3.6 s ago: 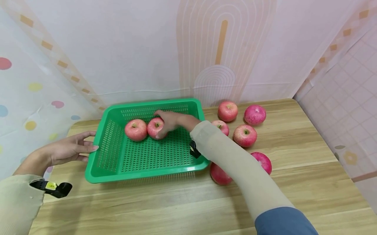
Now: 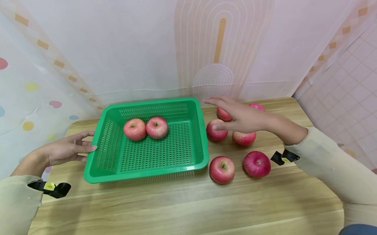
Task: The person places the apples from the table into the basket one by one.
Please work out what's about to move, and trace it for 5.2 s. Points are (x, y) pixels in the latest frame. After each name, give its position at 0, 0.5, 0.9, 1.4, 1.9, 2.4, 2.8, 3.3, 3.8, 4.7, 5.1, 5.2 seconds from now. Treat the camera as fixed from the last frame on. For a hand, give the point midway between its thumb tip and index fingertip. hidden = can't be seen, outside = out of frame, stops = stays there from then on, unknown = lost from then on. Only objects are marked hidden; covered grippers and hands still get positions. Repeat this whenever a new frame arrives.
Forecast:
dark pink apple: (256, 108) (256, 108) (256, 108) (256, 108) (256, 108) (256, 108) (256, 108) (256, 108) (256, 108) (251, 115) stops
right hand: (200, 115) (215, 107) (229, 98) (244, 90) (252, 89) (257, 91) (256, 95) (248, 100) (243, 104) (239, 108) stops

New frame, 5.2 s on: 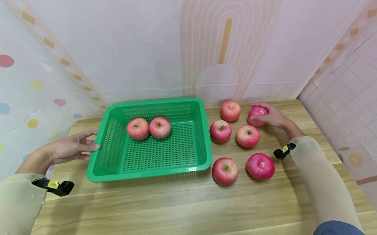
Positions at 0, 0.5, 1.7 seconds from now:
dark pink apple: (258, 116) (258, 116) (263, 107)
right hand: (241, 111) (241, 111) (245, 102)

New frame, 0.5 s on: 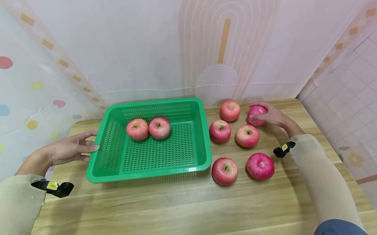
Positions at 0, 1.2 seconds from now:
dark pink apple: (257, 116) (262, 107)
right hand: (240, 111) (245, 102)

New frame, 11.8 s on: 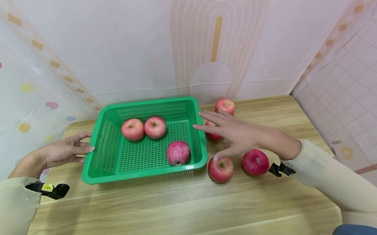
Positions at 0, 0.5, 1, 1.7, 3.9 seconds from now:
right hand: (195, 142) (211, 148) (224, 151) (239, 152) (238, 160)

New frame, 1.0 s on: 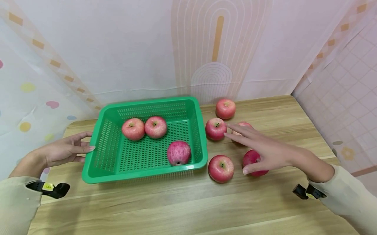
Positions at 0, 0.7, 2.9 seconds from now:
right hand: (224, 152) (239, 152) (238, 160)

